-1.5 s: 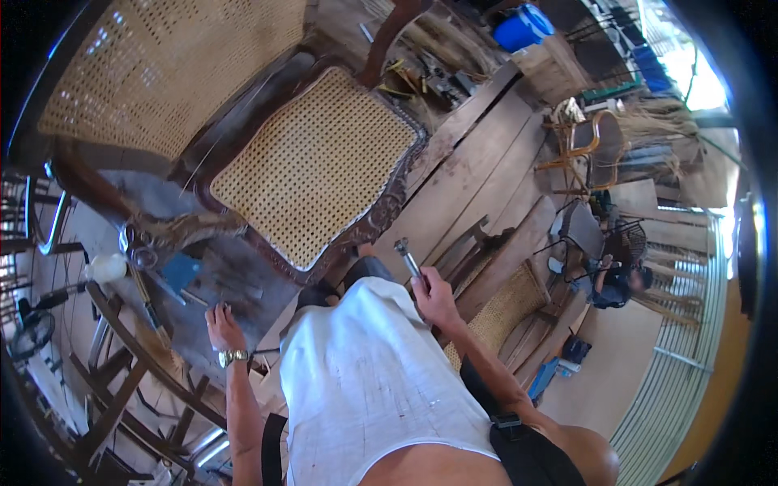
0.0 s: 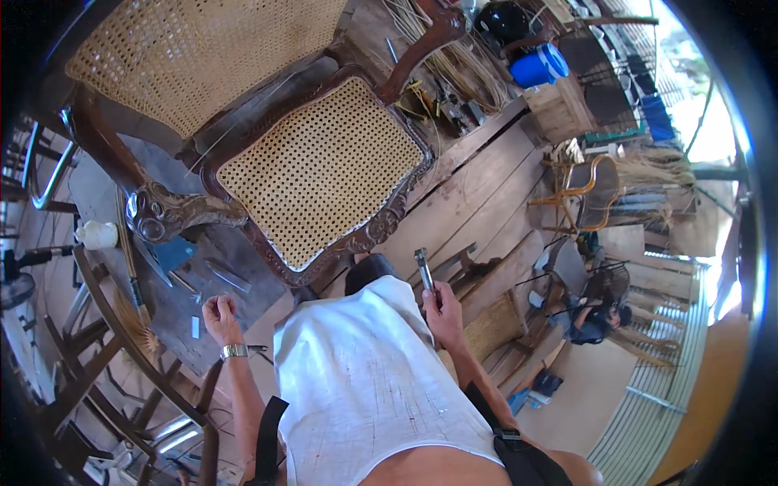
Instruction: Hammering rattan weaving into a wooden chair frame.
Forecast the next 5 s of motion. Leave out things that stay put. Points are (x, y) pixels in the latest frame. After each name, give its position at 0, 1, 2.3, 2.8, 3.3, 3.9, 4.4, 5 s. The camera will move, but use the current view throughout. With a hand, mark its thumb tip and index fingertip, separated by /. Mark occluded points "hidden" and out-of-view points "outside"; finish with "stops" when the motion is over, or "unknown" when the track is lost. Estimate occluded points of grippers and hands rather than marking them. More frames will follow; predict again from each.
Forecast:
metal hammer: (425, 273) (462, 154) (455, 130) (458, 127) (453, 89) (461, 118) stops
left hand: (218, 296)/(220, 297) (379, 190)/(374, 186) (377, 144)/(371, 142) (372, 116)/(369, 115) (373, 119)/(369, 117) (377, 118)/(372, 113) (377, 120)/(371, 114) (433, 158)/(428, 153)
right hand: (427, 293)/(430, 287) (475, 164)/(476, 161) (469, 134)/(468, 131) (473, 131)/(469, 127) (469, 95)/(466, 95) (479, 119)/(475, 116) stops

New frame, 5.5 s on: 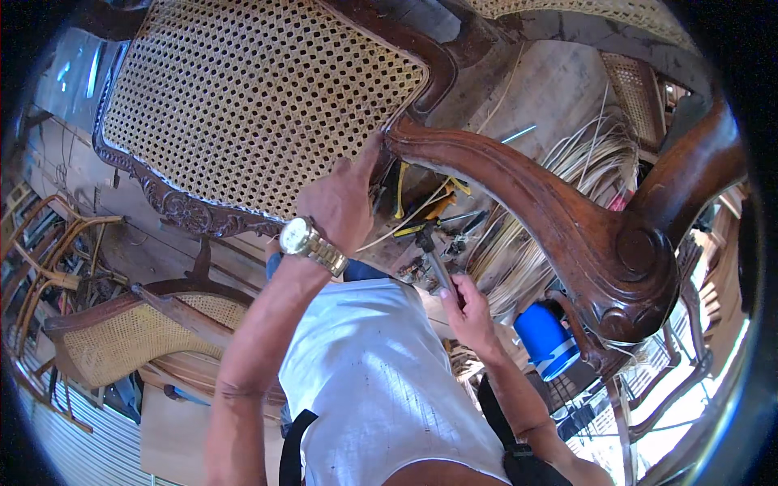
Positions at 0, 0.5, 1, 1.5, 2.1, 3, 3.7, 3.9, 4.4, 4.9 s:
metal hammer: (438, 264) (445, 261) (450, 255) (453, 251) (509, 152) (487, 145) (491, 227) (480, 237) (372, 301) (288, 312)
left hand: (357, 191)/(371, 133) (339, 206)/(348, 186) (337, 167)/(326, 145) (373, 118)/(372, 92) (376, 119)/(370, 94) (377, 120)/(374, 101) (374, 119)/(373, 101) (371, 117)/(374, 105) (361, 115)/(369, 101) (416, 135)/(415, 124)
right hand: (444, 292)/(447, 282) (448, 290)/(451, 280) (451, 283)/(454, 273) (454, 279)/(456, 271) (512, 224)/(507, 229) (503, 217)/(508, 200) (488, 236)/(486, 227) (476, 253)/(476, 242) (351, 329)/(361, 320) (265, 333)/(277, 324)

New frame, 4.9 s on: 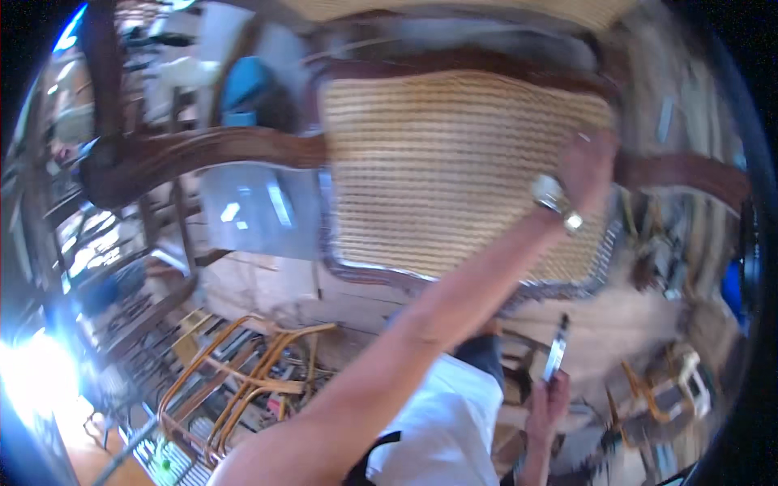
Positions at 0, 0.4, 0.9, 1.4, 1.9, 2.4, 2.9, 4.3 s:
metal hammer: (556, 355) (550, 337) (555, 323) (373, 164) (347, 161) (354, 154) (350, 156) (398, 191)
left hand: (604, 153)/(595, 143) (590, 154)/(599, 133) (523, 190)/(522, 181) (355, 196)/(352, 186) (361, 199)/(353, 186) (358, 199)/(353, 184) (357, 200)/(353, 190) (298, 195)/(296, 188)
right hand: (539, 381)/(547, 369) (537, 367)/(542, 355) (546, 355)/(549, 343) (399, 199)/(394, 168) (373, 185)/(372, 161) (375, 189)/(375, 169) (372, 185)/(372, 168) (394, 238)/(394, 217)

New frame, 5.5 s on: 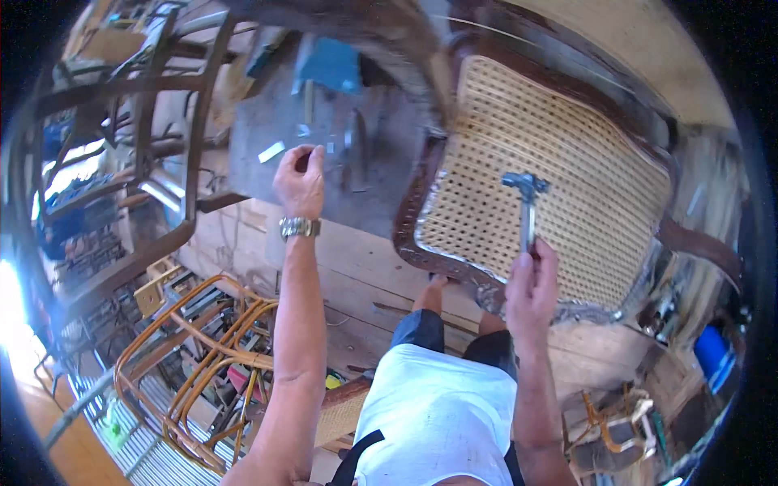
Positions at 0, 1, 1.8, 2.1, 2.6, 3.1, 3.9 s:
metal hammer: (528, 219) (478, 152) (491, 148) (474, 143) (474, 142) (481, 149) (486, 144)
left hand: (322, 148)/(315, 150) (446, 140)/(425, 135) (446, 141)/(424, 140) (447, 141)/(427, 135) stops
right hand: (520, 257)/(526, 241) (473, 186)/(482, 165) (476, 188)/(494, 165) (464, 181)/(481, 158) (466, 177)/(482, 157) (468, 183)/(486, 161) (473, 184)/(491, 166)

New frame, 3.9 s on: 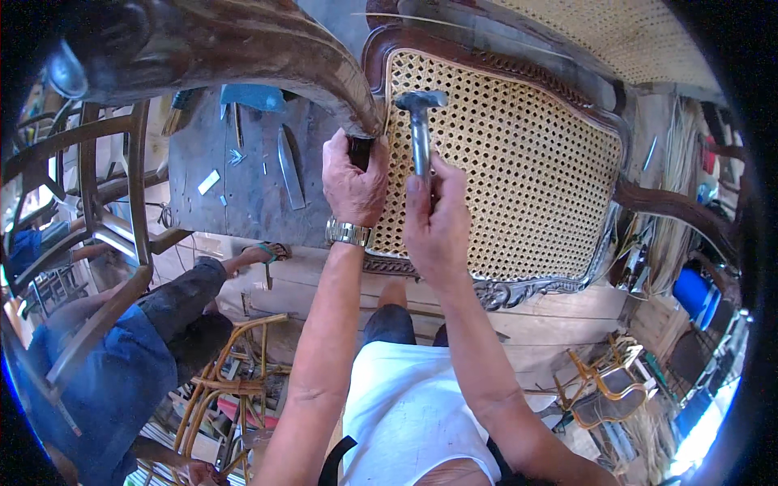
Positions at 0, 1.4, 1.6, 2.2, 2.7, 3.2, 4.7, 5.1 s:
metal hammer: (421, 139) (632, 216) hidden (691, 84) (698, 100) (699, 104) (682, 73) (679, 61)
left hand: (382, 141)/(361, 132) (386, 137)/(340, 118) (338, 200)/(315, 186) (420, 354)/(416, 355) (424, 330)/(420, 330) (414, 339)/(408, 336) outside/(310, 484) outside
right hand: (413, 182)/(430, 160) (599, 248)/(607, 245) (734, 260)/(740, 249) unknown

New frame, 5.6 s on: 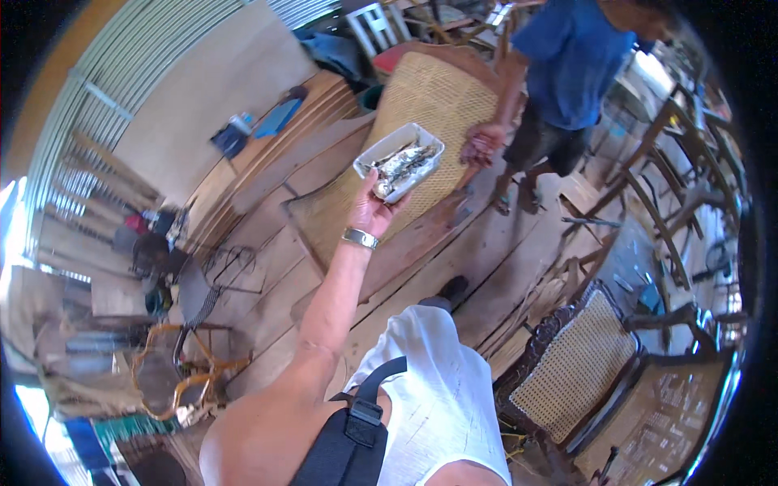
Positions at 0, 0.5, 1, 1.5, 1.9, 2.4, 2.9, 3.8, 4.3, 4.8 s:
metal hammer: (607, 467) (604, 467) (600, 467) (603, 469) (609, 470) (603, 358) (550, 333) (537, 337) (530, 323) (517, 325)
clear plastic container of fish: (400, 163) (301, 196) (321, 172) (389, 162) (401, 177) (342, 250) (271, 294) (223, 317) (211, 292) (186, 290)
left hand: (372, 170)/(387, 168) (286, 214)/(298, 204) (291, 185)/(307, 181) (356, 180)/(372, 172) (378, 194)/(389, 188) (327, 274)/(334, 262) (269, 317)/(276, 303) (221, 339)/(226, 325) (203, 317)/(211, 299) (265, 331)/(270, 334)
right hand: (597, 476)/(599, 483) (594, 480)/outside (592, 475)/(594, 483) (594, 476)/(599, 483) (600, 478)/(605, 484) (603, 372)/(609, 371) (552, 344)/(559, 337) (538, 350)/(544, 345) (532, 334)/(541, 329) (519, 336)/(527, 332)

